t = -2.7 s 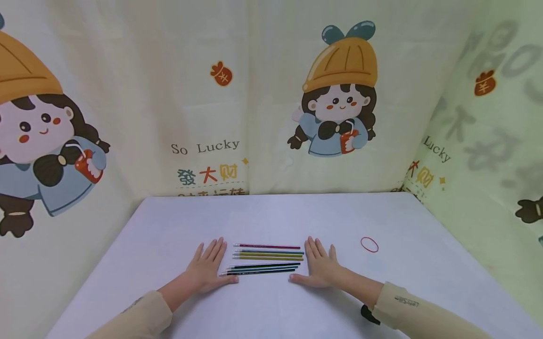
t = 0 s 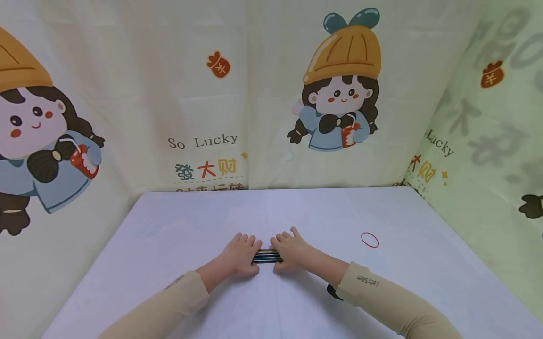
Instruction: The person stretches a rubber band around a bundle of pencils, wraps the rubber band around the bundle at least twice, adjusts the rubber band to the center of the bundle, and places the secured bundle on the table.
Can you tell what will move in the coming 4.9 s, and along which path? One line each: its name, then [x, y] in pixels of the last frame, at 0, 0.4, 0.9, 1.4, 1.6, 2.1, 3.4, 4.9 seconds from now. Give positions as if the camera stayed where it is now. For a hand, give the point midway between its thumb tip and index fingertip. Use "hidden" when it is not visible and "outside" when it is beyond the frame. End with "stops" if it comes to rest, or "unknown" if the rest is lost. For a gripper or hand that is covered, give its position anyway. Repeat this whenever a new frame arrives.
bundle of colored pencils: [266, 256] [267, 255] [267, 255] [268, 250] [268, 246] [267, 240] [259, 235] [255, 236]
left hand: [256, 259] [258, 260] [258, 261] [257, 254] [257, 248] [260, 240] [254, 239] [251, 240]
right hand: [274, 259] [277, 259] [278, 259] [279, 249] [279, 246] [280, 244] [293, 235] [369, 242]

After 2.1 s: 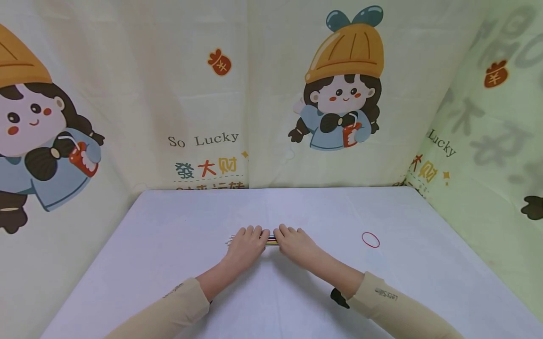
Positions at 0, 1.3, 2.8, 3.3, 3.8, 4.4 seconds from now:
bundle of colored pencils: [268, 240] [260, 235] [256, 235] [258, 236] [258, 236] [265, 236]
red rubber band: [371, 240] [371, 240] [365, 238] [360, 233] [354, 228] [310, 231]
right hand: [281, 244] [294, 235] [370, 242] [370, 241] [358, 236] [312, 231]

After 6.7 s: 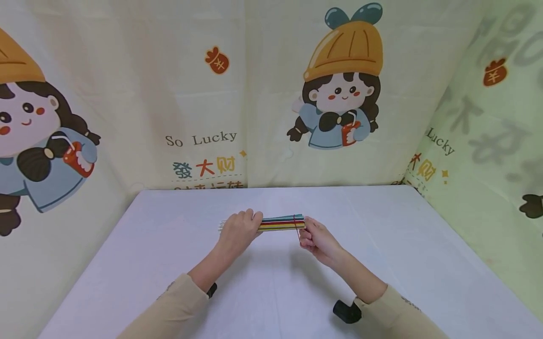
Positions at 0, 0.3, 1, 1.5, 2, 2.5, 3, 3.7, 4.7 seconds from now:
bundle of colored pencils: [262, 224] [263, 228] [268, 236] [259, 220] [259, 219] [257, 215] [265, 220] [271, 230] [264, 219]
red rubber band: [297, 229] [300, 233] [298, 230] [294, 216] [293, 211] [294, 213] [300, 220] [307, 230] [295, 211]
right hand: [299, 224] [298, 225] [295, 227] [298, 226] [302, 240] [304, 230] [303, 225] [306, 225] [298, 235]

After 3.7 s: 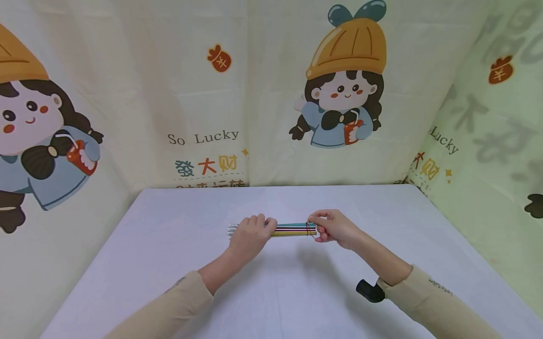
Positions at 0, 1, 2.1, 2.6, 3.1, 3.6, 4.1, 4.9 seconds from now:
bundle of colored pencils: [273, 229] [266, 218] [276, 224] [281, 228] [277, 228] stops
red rubber band: [309, 229] [297, 210] [305, 220] [302, 221] [298, 222] [295, 223] [298, 225] [289, 223]
left hand: [267, 226] [261, 221] [274, 225] [276, 227] [273, 227] [270, 226] [254, 222] [252, 222]
right hand: [308, 224] [300, 234] [305, 223] [300, 226] [300, 226] [301, 224] [307, 228] [300, 224]

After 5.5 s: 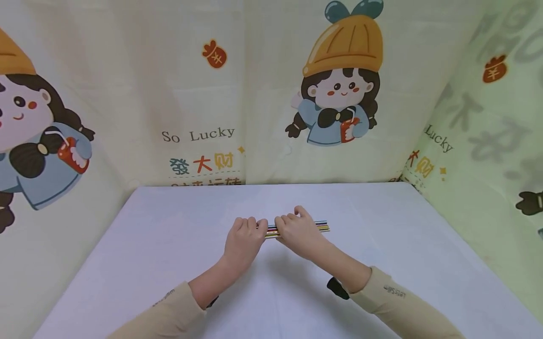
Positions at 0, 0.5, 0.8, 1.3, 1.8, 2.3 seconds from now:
bundle of colored pencils: [283, 230] [266, 225] [267, 226] [274, 225] [277, 228] [277, 234]
red rubber band: [277, 224] [270, 225] [271, 226] [279, 224] [281, 228] [281, 234]
left hand: [256, 228] [242, 225] [245, 226] [254, 227] [258, 231] [259, 237]
right hand: [281, 233] [288, 224] [288, 226] [296, 225] [297, 229] [297, 234]

